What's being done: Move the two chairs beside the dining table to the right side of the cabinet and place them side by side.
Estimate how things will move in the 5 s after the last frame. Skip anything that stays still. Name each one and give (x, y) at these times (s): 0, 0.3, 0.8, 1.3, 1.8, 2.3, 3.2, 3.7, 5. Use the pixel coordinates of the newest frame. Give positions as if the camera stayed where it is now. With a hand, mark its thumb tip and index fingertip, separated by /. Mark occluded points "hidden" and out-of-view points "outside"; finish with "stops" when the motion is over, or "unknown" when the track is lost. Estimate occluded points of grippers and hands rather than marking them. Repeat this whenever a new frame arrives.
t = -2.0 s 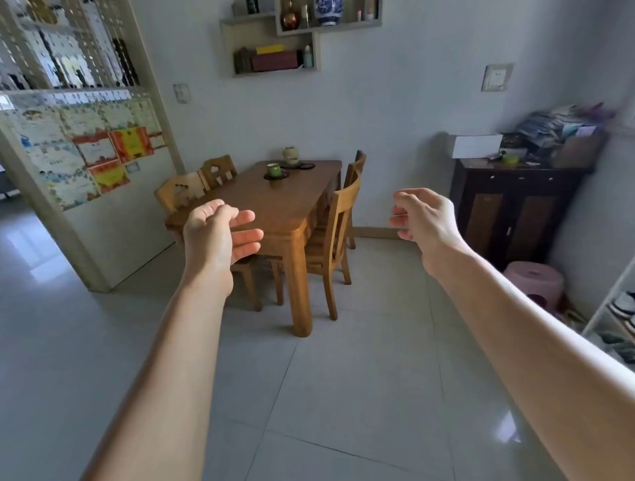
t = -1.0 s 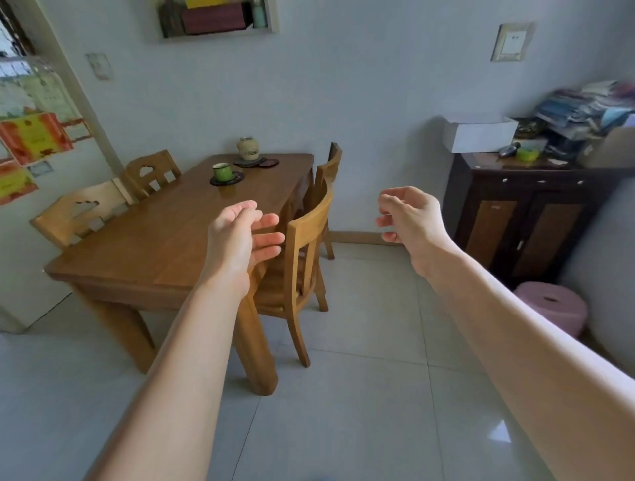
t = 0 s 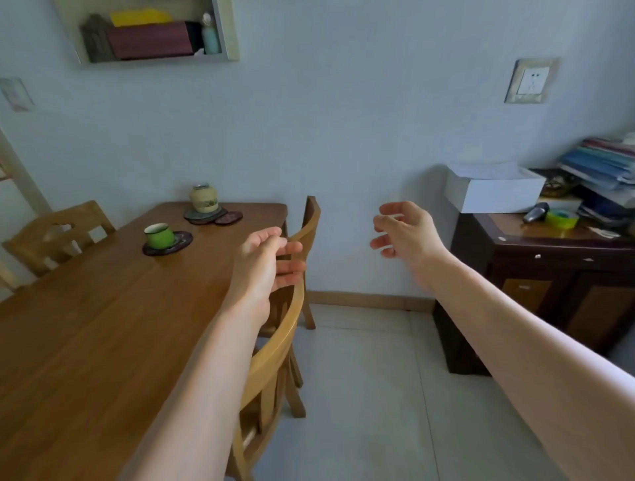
wooden dining chair: (304, 243) (304, 243) (304, 243) (304, 243) (305, 238) (318, 244) (390, 261) (419, 270) (420, 298)
left hand: (278, 235)/(281, 226) (327, 200)/(328, 194) (307, 208)/(306, 204) (298, 217)/(290, 217) (301, 233)/(299, 224) (325, 240)/(321, 224) (430, 242)/(422, 226) (477, 244)/(464, 228) (467, 239)/(449, 236)
right hand: (379, 220)/(379, 211) (399, 190)/(395, 187) (356, 194)/(354, 193) (322, 206)/(322, 205) (307, 223)/(311, 226) (328, 221)/(330, 219) (420, 221)/(420, 220) (459, 222)/(459, 220) (458, 224)/(453, 218)

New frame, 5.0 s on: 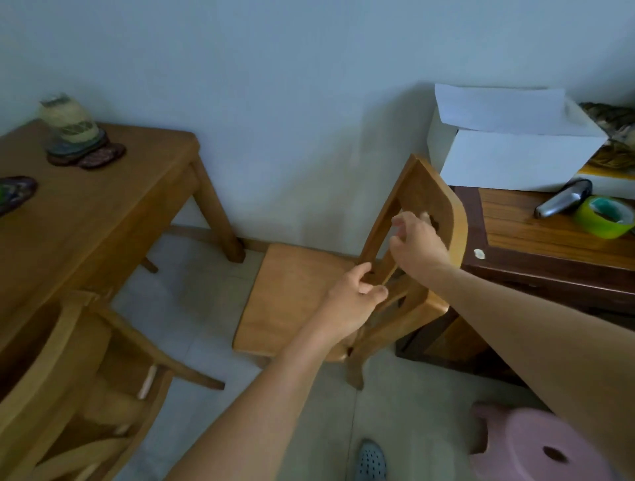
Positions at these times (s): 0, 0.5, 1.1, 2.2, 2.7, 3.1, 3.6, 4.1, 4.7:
wooden dining chair: (94, 397) (94, 397) (145, 390) (212, 417) outside outside outside outside outside
left hand: (388, 286)/(370, 260) (80, 426)/(68, 367) outside outside outside unknown
right hand: (396, 236)/(394, 218) (160, 364)/(167, 332) outside/(26, 417) outside outside outside unknown

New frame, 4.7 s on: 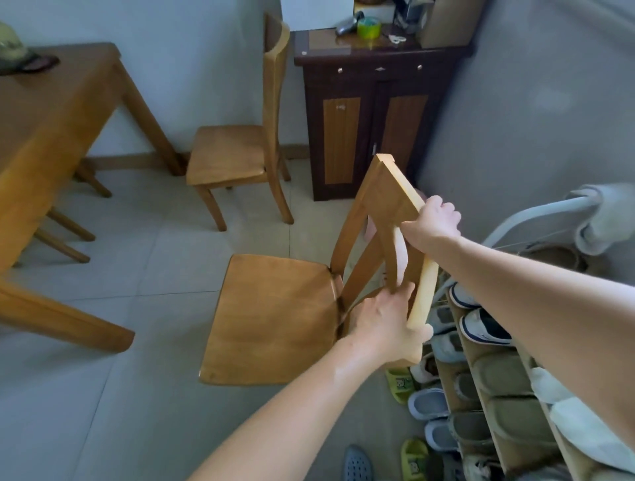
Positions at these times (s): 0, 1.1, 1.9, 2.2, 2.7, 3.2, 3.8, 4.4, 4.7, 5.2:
wooden dining chair: (263, 144) (263, 144) (263, 144) (263, 144) (275, 128) (274, 132) (281, 156) (303, 206) (307, 204) (332, 203)
wooden dining chair: (332, 298) (353, 306) stops
left hand: (427, 322)/(411, 282) (100, 194)/(109, 183) (197, 94)/(203, 95) (235, 73)/(242, 79) (265, 47)/(278, 71) (267, 55)/(274, 80) (272, 86)/(284, 103) (326, 104)/(326, 106) (333, 100)/(337, 103) (368, 96)/(369, 102)
right hand: (409, 226)/(429, 207) (187, 177)/(192, 180) (243, 74)/(256, 74) (259, 51)/(280, 49) (268, 65)/(277, 67) (258, 74)/(268, 75) (261, 101)/(262, 96) (300, 139)/(309, 138) (313, 137)/(320, 130) (345, 137)/(356, 134)

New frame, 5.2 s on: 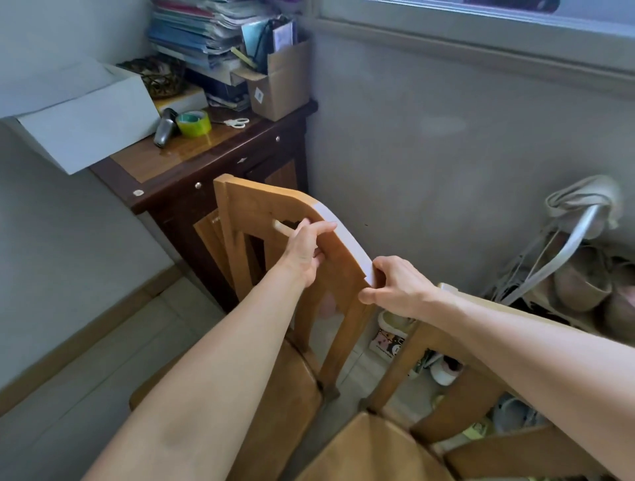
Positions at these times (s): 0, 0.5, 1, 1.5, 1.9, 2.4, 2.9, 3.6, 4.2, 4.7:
wooden dining chair: (301, 332) (283, 300) (288, 318) (302, 313) (308, 311) (307, 317) (311, 315) (308, 314) (297, 321) (297, 321)
left hand: (335, 222)/(319, 220) (361, 237)/(337, 230) (358, 268)/(360, 277) (386, 258)/(383, 270) (416, 287)/(411, 276) (446, 325)/(400, 274) (454, 313)/(398, 273) (457, 315)/(398, 280) (424, 392)/(376, 366) outside
right hand: (361, 294)/(380, 284) (362, 280)/(373, 261) (361, 278)/(381, 263) (392, 275)/(413, 261) (405, 301)/(416, 268) (417, 317)/(430, 281) (429, 306)/(435, 270) (444, 307)/(441, 263) (472, 365)/(466, 314) outside

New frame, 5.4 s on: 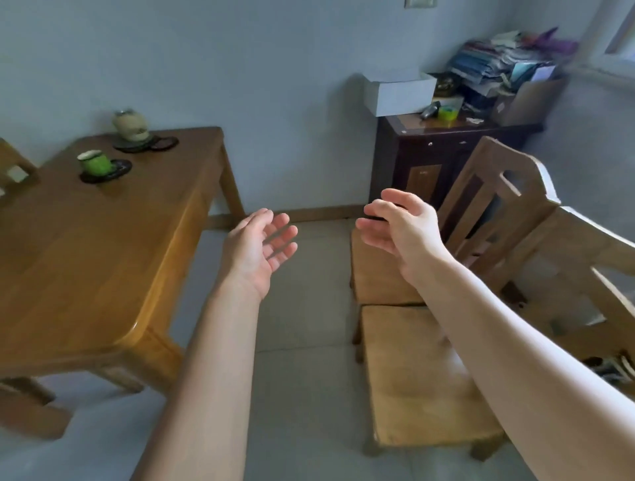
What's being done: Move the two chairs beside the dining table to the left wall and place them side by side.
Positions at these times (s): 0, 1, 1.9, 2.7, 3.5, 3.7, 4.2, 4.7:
left hand: (272, 214)/(273, 213) outside unknown
right hand: (375, 204)/(382, 193) (354, 360)/(319, 326) unknown

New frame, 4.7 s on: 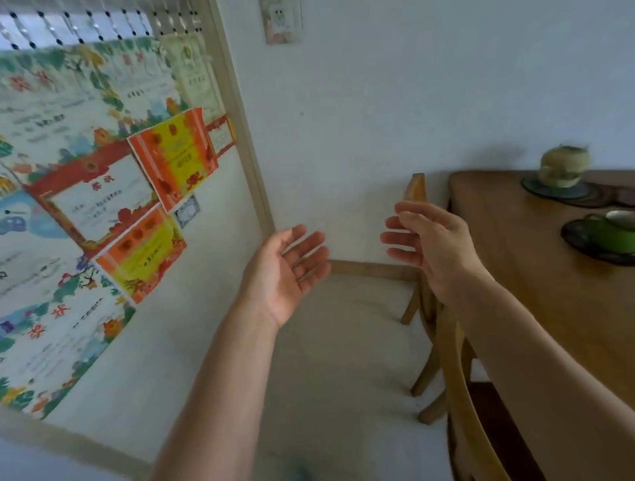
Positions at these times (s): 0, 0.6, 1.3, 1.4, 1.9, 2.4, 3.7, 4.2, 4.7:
wooden dining chair: (427, 293) (427, 293) (433, 260) (432, 257) (432, 260) (409, 256) (277, 255) (257, 255) (258, 248)
left hand: (295, 232)/(310, 228) (368, 164)/(375, 168) (427, 211)/(415, 217) (426, 215)/(416, 219) (424, 216)/(419, 219) (393, 210)/(381, 187) (239, 201)/(227, 196) (216, 201)/(204, 198) (216, 199)/(204, 193)
right hand: (404, 213)/(395, 207) (401, 164)/(397, 161) (412, 236)/(420, 238) (413, 222)/(421, 242) (423, 216)/(426, 250) (388, 217)/(392, 236) (220, 208)/(239, 232) (193, 209)/(214, 234) (222, 215)/(227, 226)

